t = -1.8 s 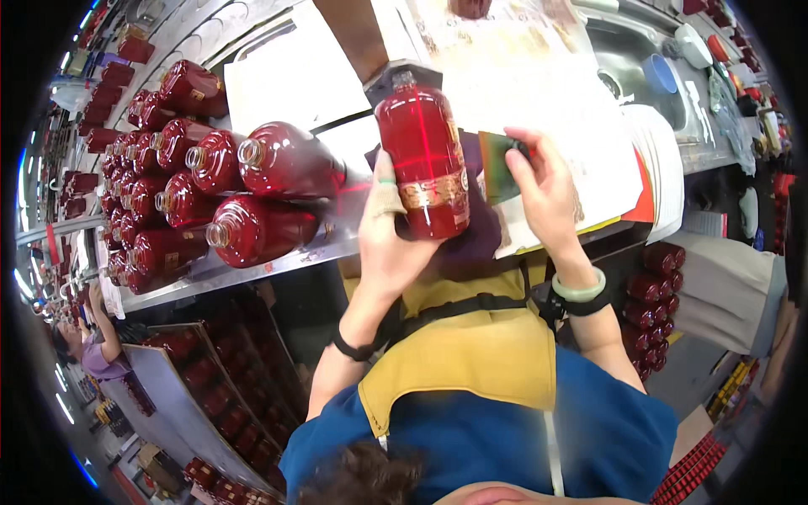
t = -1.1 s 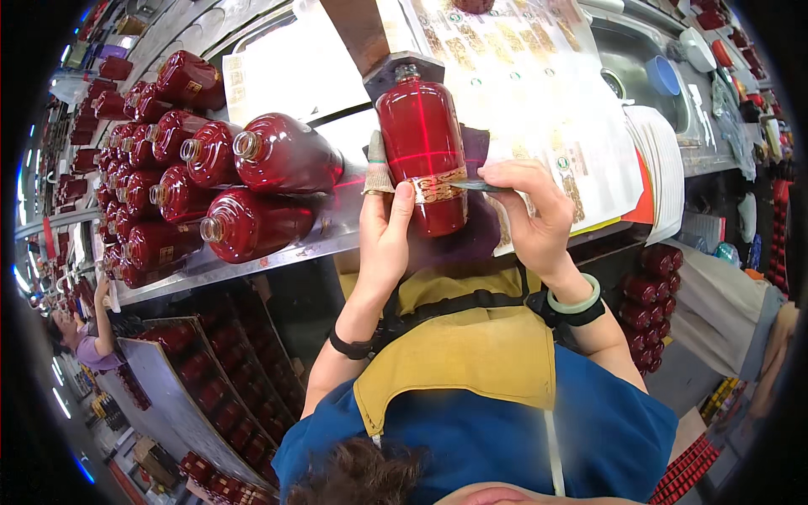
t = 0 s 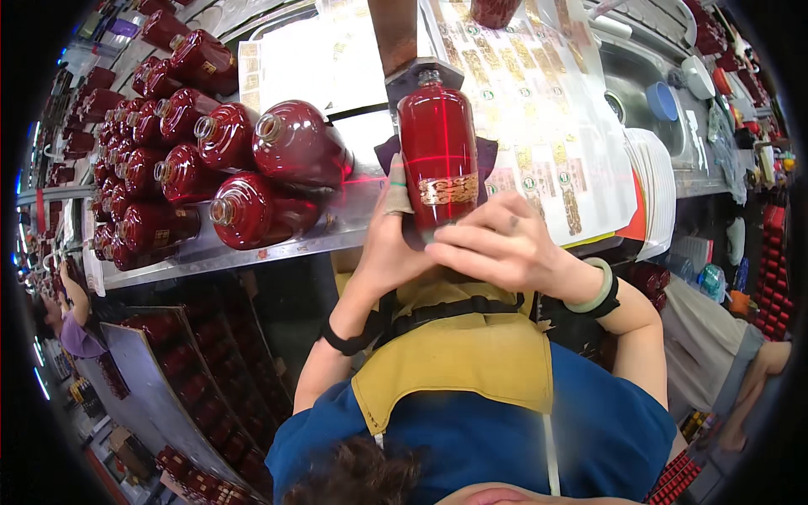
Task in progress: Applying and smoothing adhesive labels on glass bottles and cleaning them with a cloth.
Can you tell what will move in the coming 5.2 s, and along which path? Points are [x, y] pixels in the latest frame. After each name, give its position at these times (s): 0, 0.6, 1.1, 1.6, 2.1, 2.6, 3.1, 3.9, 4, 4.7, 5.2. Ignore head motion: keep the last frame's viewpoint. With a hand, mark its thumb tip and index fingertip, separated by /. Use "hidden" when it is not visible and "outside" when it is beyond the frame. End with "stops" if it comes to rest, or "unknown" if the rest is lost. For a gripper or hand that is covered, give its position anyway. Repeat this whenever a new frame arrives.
red glass bottle with gold labels: [438, 154] [439, 153] [434, 151] [437, 143] [432, 156] [436, 151] [434, 155] [431, 153] [432, 153] [425, 136] [439, 141]
dark green squeegee: [436, 235] [512, 112] [425, 172] [448, 150] [469, 130] [464, 146] [460, 161] [517, 178] [514, 176] [501, 148] [489, 123]
left hand: [459, 246]/[399, 153] [445, 223]/[436, 165] [445, 221]/[390, 167] [445, 221]/[390, 165] [450, 222]/[400, 164] [437, 220]/[400, 159] [433, 225]/[400, 162] [448, 233]/[467, 214] [449, 227]/[469, 206] [428, 228]/[392, 184] [460, 216]/[458, 169]
right hand: [466, 251]/[444, 236] [512, 121]/[511, 96] [448, 190]/[432, 164] [451, 213]/[434, 205] [473, 152]/[466, 143] [453, 241]/[440, 234] [483, 178]/[474, 169] [523, 171]/[534, 149] [520, 169]/[528, 148] [456, 232]/[432, 214] [503, 135]/[496, 117]

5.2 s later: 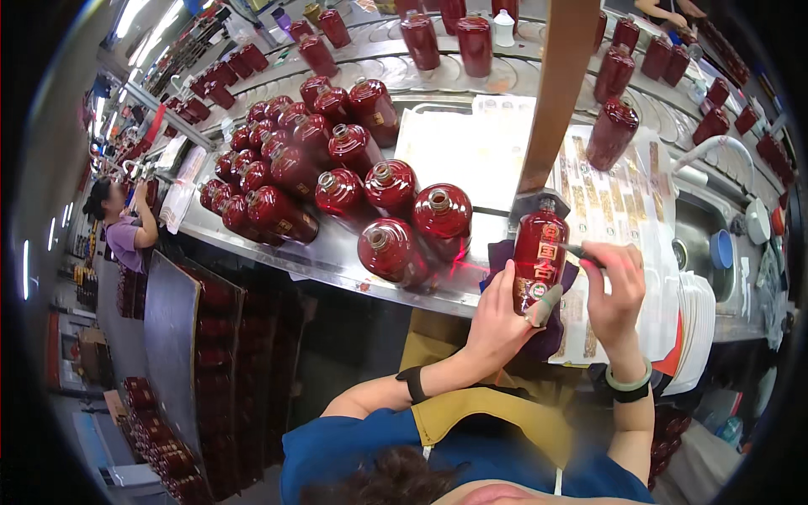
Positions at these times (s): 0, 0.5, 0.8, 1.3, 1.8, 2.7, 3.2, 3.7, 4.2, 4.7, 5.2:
dark green squeegee: [581, 252] [544, 289] [560, 266] [524, 320] [607, 276] [596, 274] [569, 279] [542, 284] [506, 318] [556, 266] [553, 280]
left hand: [535, 319]/[549, 281] [527, 324]/[515, 267] [524, 325]/[512, 268] [531, 323]/[517, 264] [328, 160]/[305, 119] [539, 345]/[554, 293] [527, 324]/[499, 252] [522, 324]/[503, 260] [521, 317]/[512, 260] [528, 319]/[510, 258] [520, 323]/[515, 266]
right hand: [588, 263]/[587, 249] [562, 296]/[556, 284] [568, 291]/[558, 283] [543, 323]/[538, 313] [608, 275]/[614, 265] [598, 282]/[603, 267] [556, 288]/[554, 274] [550, 303]/[546, 292] [538, 316]/[534, 308] [563, 293]/[561, 284] [565, 302]/[570, 292]

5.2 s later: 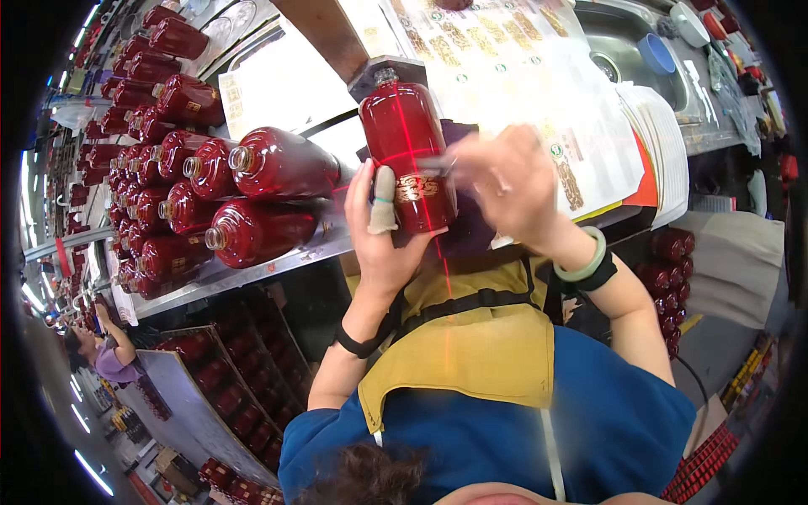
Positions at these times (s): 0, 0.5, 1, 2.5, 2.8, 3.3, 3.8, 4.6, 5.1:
dark green squeegee: [433, 163] [467, 156] [418, 254] [454, 173] [459, 164] [418, 101] [466, 175] [469, 181] [499, 149]
left hand: [436, 220]/[385, 166] [438, 217]/[427, 176] [418, 223]/[389, 185] [416, 218]/[388, 177] [417, 217]/[387, 175] [429, 219]/[384, 175] [421, 223]/[381, 173] [417, 227]/[396, 199] [213, 233]/[173, 182]
right hand: [465, 180]/[461, 168] [470, 149]/[472, 125] [450, 242]/[431, 240] [464, 213]/[442, 206] [464, 216]/[443, 205] [441, 114]/[428, 101] [464, 192]/[470, 172] [473, 171]/[480, 149] [507, 145]/[511, 126]

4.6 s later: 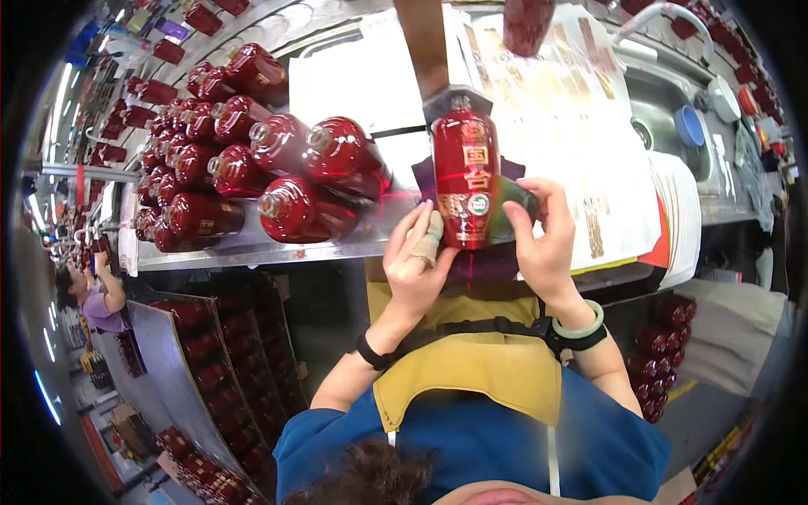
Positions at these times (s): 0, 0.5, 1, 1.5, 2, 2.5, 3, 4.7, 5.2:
dark green squeegee: [510, 210] [539, 187] [558, 205] [559, 194] [552, 194] [550, 198] [521, 61] [416, 30] outside
white paper sheet: [347, 88] [347, 88] [347, 88] [341, 96] [343, 97] [344, 98] [342, 103] [365, 47] outside
left hand: [449, 245]/[438, 214] [284, 192]/[254, 134] [316, 54]/[302, 43] [321, 90]/[325, 83] [337, 96]/[341, 86] [336, 95]/[333, 59] [335, 100]/[333, 63] [336, 98]/[332, 80] [300, 66]/[307, 48]
right hand: [515, 201]/[525, 182] [547, 184]/[553, 168] [532, 201]/[540, 180] [535, 186]/[541, 179] [530, 191]/[536, 186] [530, 190]/[533, 185] [492, 61]/[499, 65] [401, 17]/[406, 19] outside

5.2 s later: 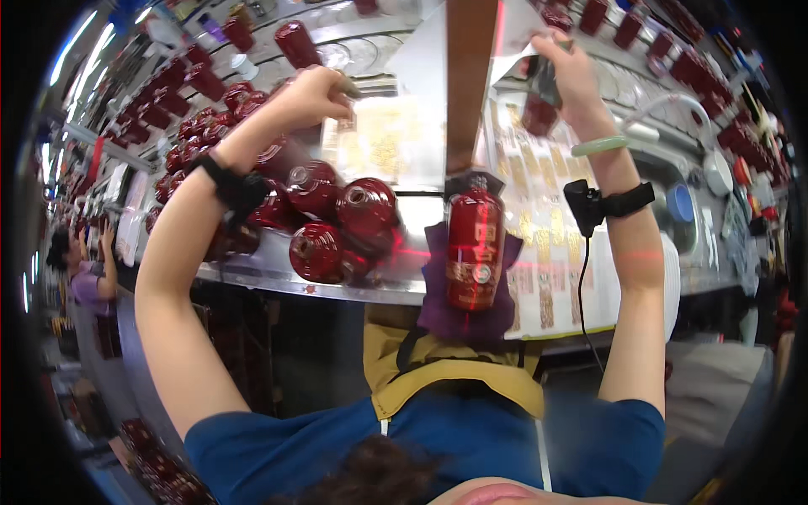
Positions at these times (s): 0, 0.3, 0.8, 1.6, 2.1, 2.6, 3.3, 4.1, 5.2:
dark green squeegee: [543, 78] [680, 226] [635, 251] [532, 296] [527, 287] [522, 277] [559, 271] [541, 255] [518, 243]
white paper sheet: [470, 44] [635, 163] [675, 369] hidden hidden hidden hidden hidden hidden
small square gold label: hidden hidden [470, 294] [496, 294] [449, 294] [480, 274] [523, 253] [506, 235] [478, 236]
left hand: [343, 117]/[351, 99] [293, 206]/[295, 164] [456, 285]/[457, 260] [470, 296]/[472, 269] [440, 284]/[434, 257] [463, 306]/[421, 237] [479, 291]/[438, 226] [419, 234]/[455, 209] [465, 232]/[449, 198]
right hand: [533, 39]/[524, 37] [702, 196]/[700, 185] [675, 381]/[675, 380] [516, 288]/[516, 283] [608, 236]/[625, 223] [491, 275]/[495, 273] [532, 257]/[533, 262] [510, 240]/[507, 241] [483, 232]/[498, 230]

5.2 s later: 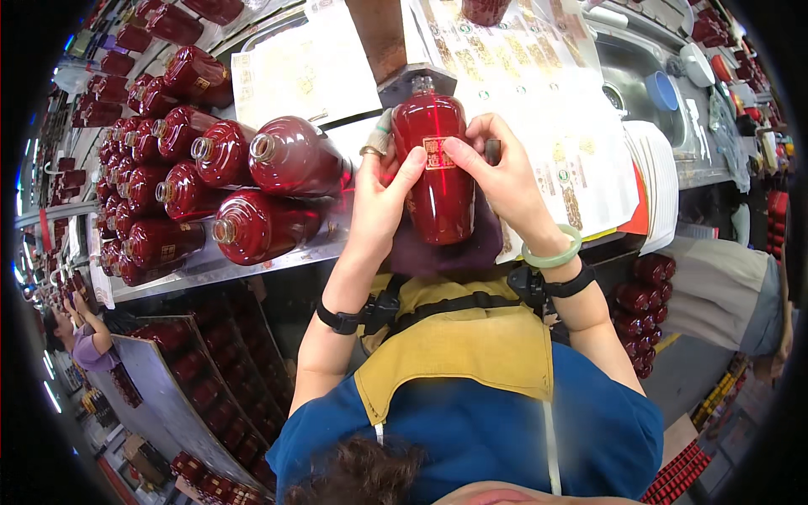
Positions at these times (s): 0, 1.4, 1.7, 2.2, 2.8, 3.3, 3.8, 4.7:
dark green squeegee: [491, 151] [491, 147] [491, 167] [472, 209] [470, 208] [501, 178] [493, 187] [478, 203]
right hand: [445, 146]/[463, 140] [446, 146]/[462, 142] [490, 145]/[487, 132] [463, 185]/[464, 171] [461, 186]/[466, 174] [474, 131]/[469, 127] unknown

